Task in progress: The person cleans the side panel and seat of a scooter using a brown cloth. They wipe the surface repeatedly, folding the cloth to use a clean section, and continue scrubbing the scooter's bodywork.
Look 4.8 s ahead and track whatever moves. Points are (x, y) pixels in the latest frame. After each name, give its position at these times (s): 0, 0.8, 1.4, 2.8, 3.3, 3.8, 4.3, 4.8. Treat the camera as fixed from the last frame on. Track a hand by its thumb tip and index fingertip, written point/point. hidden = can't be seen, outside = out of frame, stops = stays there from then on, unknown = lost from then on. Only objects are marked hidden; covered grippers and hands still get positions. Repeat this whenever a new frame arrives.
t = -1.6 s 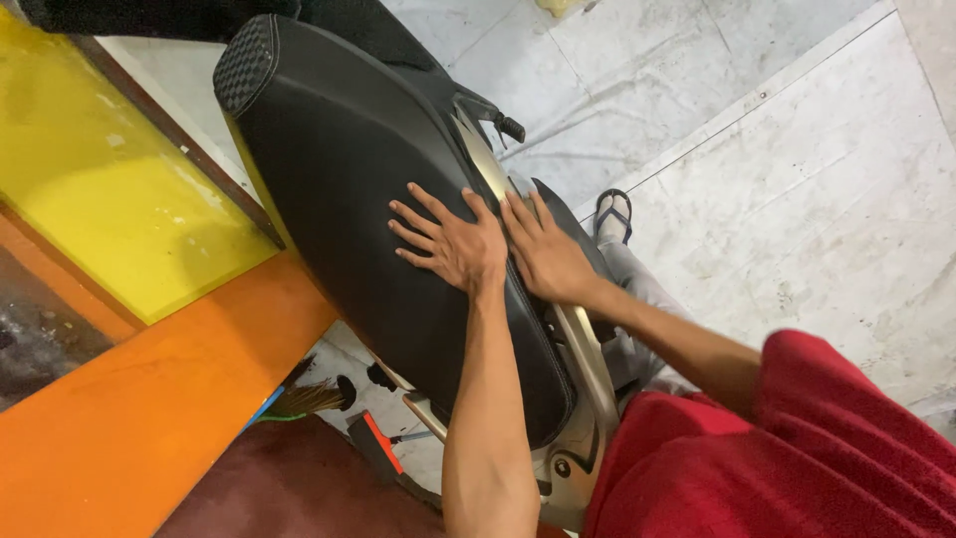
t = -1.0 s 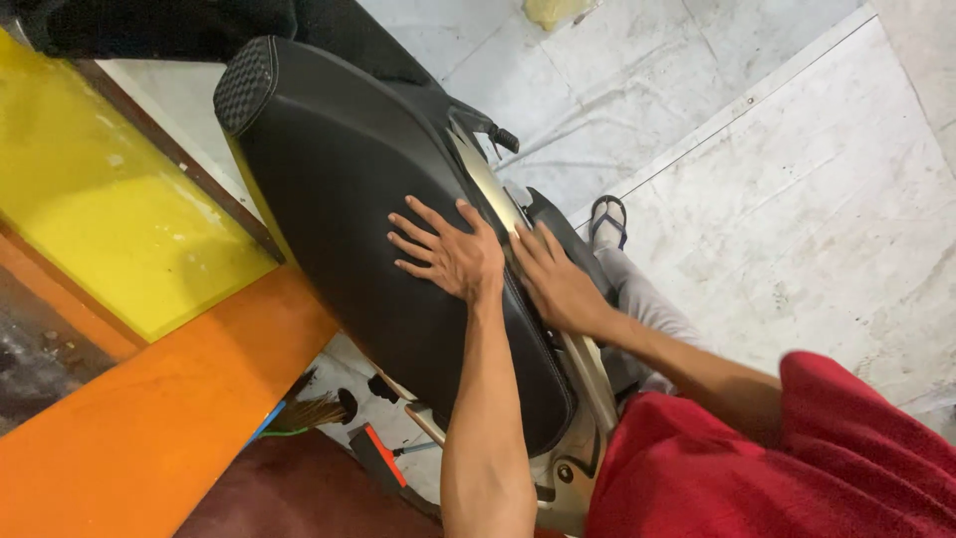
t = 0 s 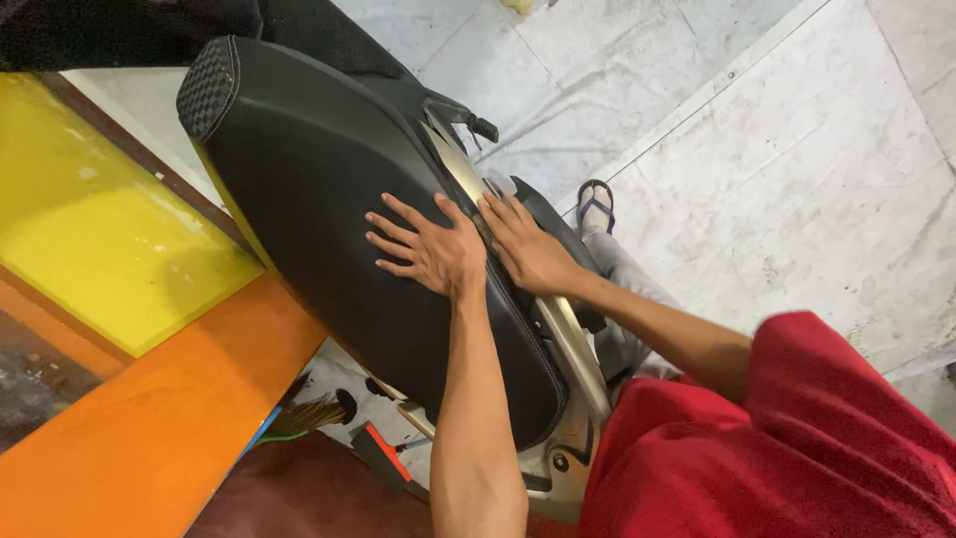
brown cloth: (487, 230) (470, 201) (450, 169) (446, 176) (457, 175) (476, 205) (461, 186) (469, 185)
left hand: (438, 196)/(382, 194) (437, 195)/(381, 193) (441, 202)/(382, 200) (400, 161)/(352, 151) (415, 165)/(375, 159) (420, 163)/(383, 159) (397, 157)/(366, 152) (393, 157)/(367, 144)
right hand: (486, 230)/(472, 186) (479, 212)/(463, 177) (456, 193)/(448, 150) (452, 177)/(432, 149) (450, 186)/(437, 150) (470, 225)/(456, 177) (457, 202)/(446, 159) (467, 196)/(454, 163)

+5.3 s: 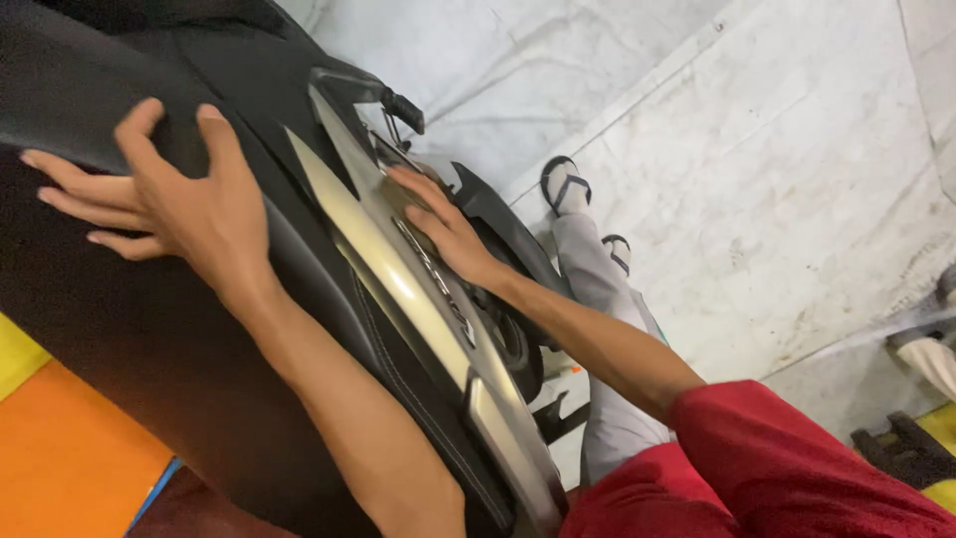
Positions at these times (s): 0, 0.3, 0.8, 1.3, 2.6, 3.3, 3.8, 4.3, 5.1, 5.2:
brown cloth: (406, 200) (362, 163) (349, 169) (316, 141) (481, 345) (461, 310) (410, 214) (319, 111) (346, 142) (317, 117)
left hand: (207, 118)/(163, 107) (214, 131)/(170, 129) (220, 135)/(175, 135) (213, 139)/(172, 134) (218, 132)/(170, 127) (224, 135)/(173, 130) (231, 130)/(179, 118) (231, 127)/(183, 116) stops
right hand: (407, 207)/(388, 170) (371, 157)/(343, 137) (364, 174)/(336, 146) (323, 145)/(293, 122) (477, 344)/(459, 303) (466, 327)/(453, 284) (416, 222)/(399, 186) (325, 117)/(304, 86) (360, 152)/(337, 125) (330, 121)/(304, 96)

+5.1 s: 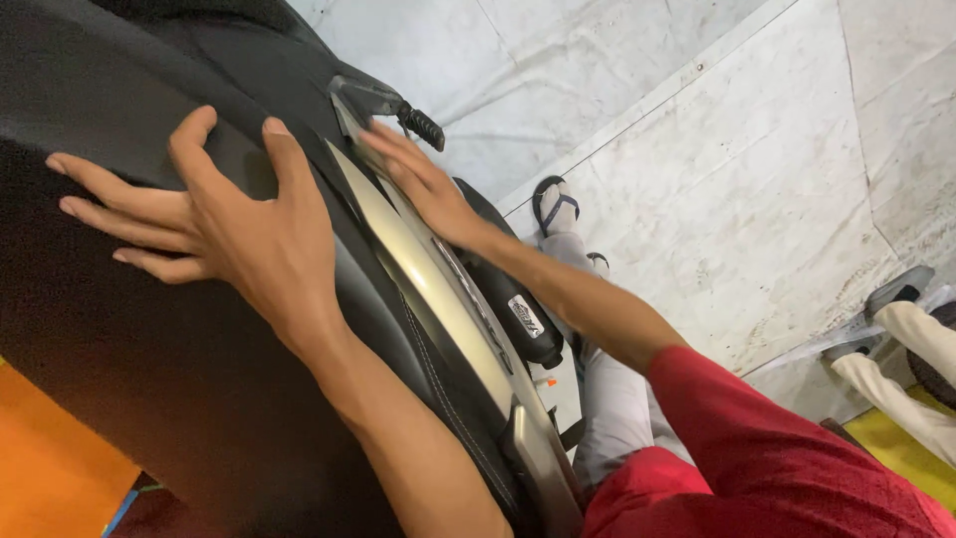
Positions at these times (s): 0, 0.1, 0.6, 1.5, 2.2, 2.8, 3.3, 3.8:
brown cloth: (373, 155) (341, 127) (401, 199) (344, 120) (475, 281) (344, 114) (481, 298) (439, 252)
left hand: (283, 133)/(223, 120) (284, 135)/(224, 123) (284, 153)/(224, 139) (276, 127)/(216, 113) (242, 133)/(186, 110) (263, 115)/(202, 105) (248, 139)/(189, 131) (243, 158)/(186, 137)
right hand: (389, 166)/(363, 137) (356, 133)/(327, 105) (411, 214)/(390, 173) (345, 131)/(326, 95) (474, 288)/(456, 251) (355, 128)/(331, 97) (485, 308)/(460, 269) (448, 263)/(425, 223)

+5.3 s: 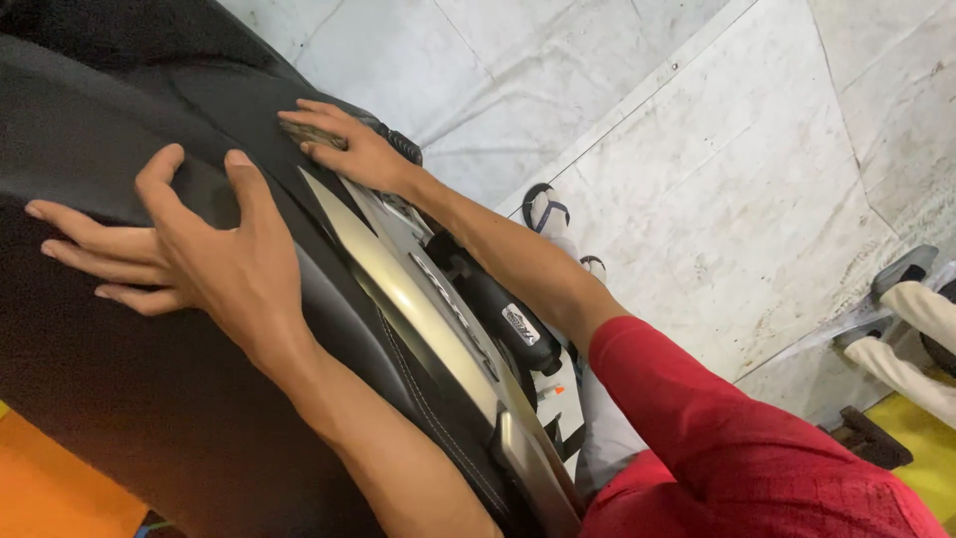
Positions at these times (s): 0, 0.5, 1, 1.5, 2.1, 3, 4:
brown cloth: (311, 134) (364, 198) (324, 126) (427, 244) (359, 174) (467, 295) (442, 234)
left hand: (246, 162)/(191, 154) (235, 152)/(178, 149) (241, 153)/(185, 147) (235, 157)/(180, 152) (234, 151)/(178, 148) (227, 154)/(168, 150) (230, 148)/(174, 145)
right hand: (306, 145)/(281, 114) (376, 199)/(354, 211) (323, 134)/(299, 119) (436, 249)/(412, 227) (368, 182)/(341, 155) (474, 298)/(450, 274) (452, 233)/(416, 211)

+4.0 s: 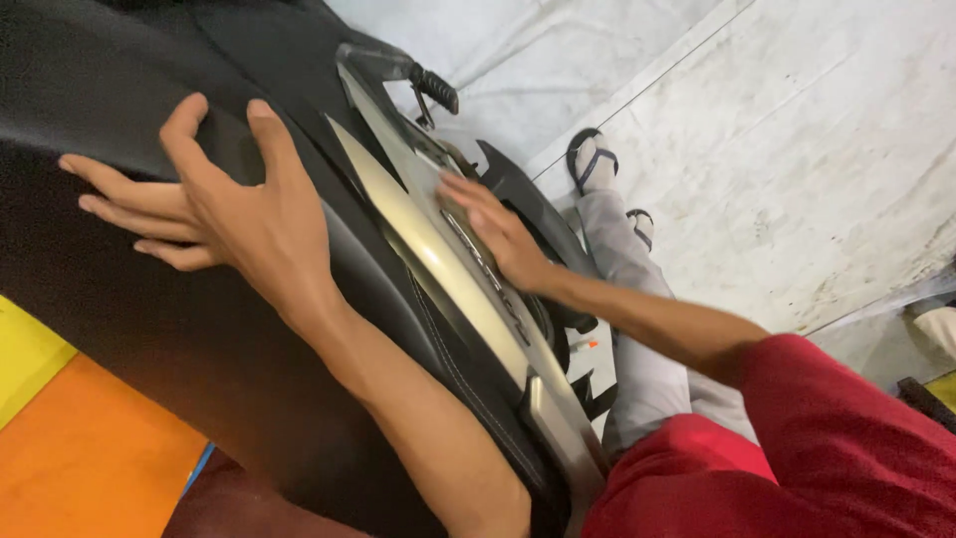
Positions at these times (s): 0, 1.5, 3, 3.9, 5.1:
brown cloth: (459, 212) (369, 122) (516, 350) (514, 371) (526, 414)
left hand: (254, 112)/(202, 106) (253, 112)/(195, 104) (235, 114)/(190, 105) (254, 121)/(206, 114) (272, 121)/(219, 113)
right hand: (468, 212)/(435, 187) (384, 131)/(354, 104) (511, 359)/(496, 322) (513, 387)/(496, 353) (525, 418)/(511, 381)

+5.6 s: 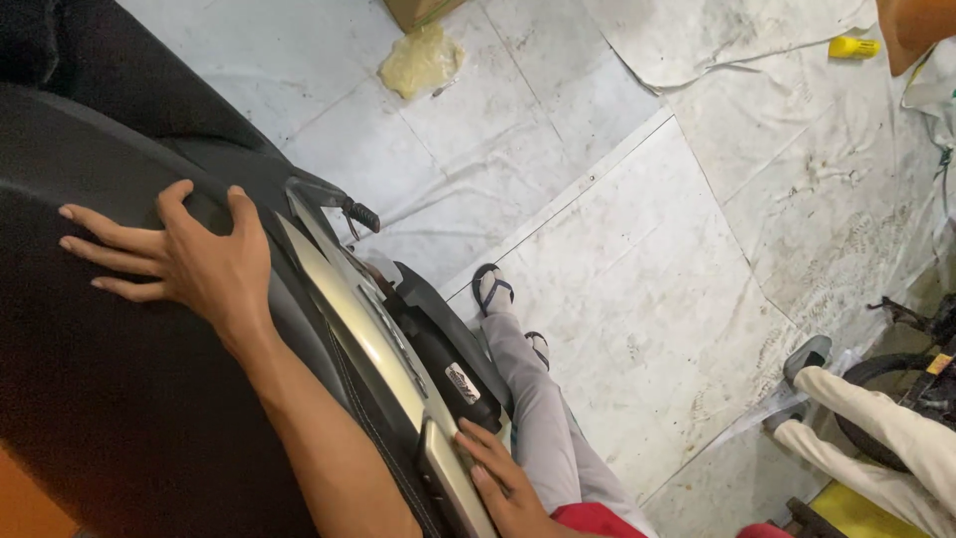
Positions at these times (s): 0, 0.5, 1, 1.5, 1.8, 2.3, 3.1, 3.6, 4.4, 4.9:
brown cloth: (471, 457) (471, 451) (462, 418) (447, 386) (414, 332) (365, 259) (322, 210) (302, 204) (396, 290) (396, 285)
left hand: (241, 195)/(193, 192) (239, 192)/(190, 189) (240, 192)/(191, 189) (238, 191)/(189, 189) (232, 190)/(186, 187) (245, 189)/(197, 186) (250, 177)/(205, 174) stops
right hand: (474, 465)/(456, 435) (475, 456)/(459, 423) (467, 428)/(452, 393) (453, 388)/(437, 358) (421, 342)/(407, 316) (373, 267)/(356, 245) (339, 183)/(308, 178) (310, 196)/(286, 186) (407, 293)/(382, 273) (408, 281)/(379, 260)

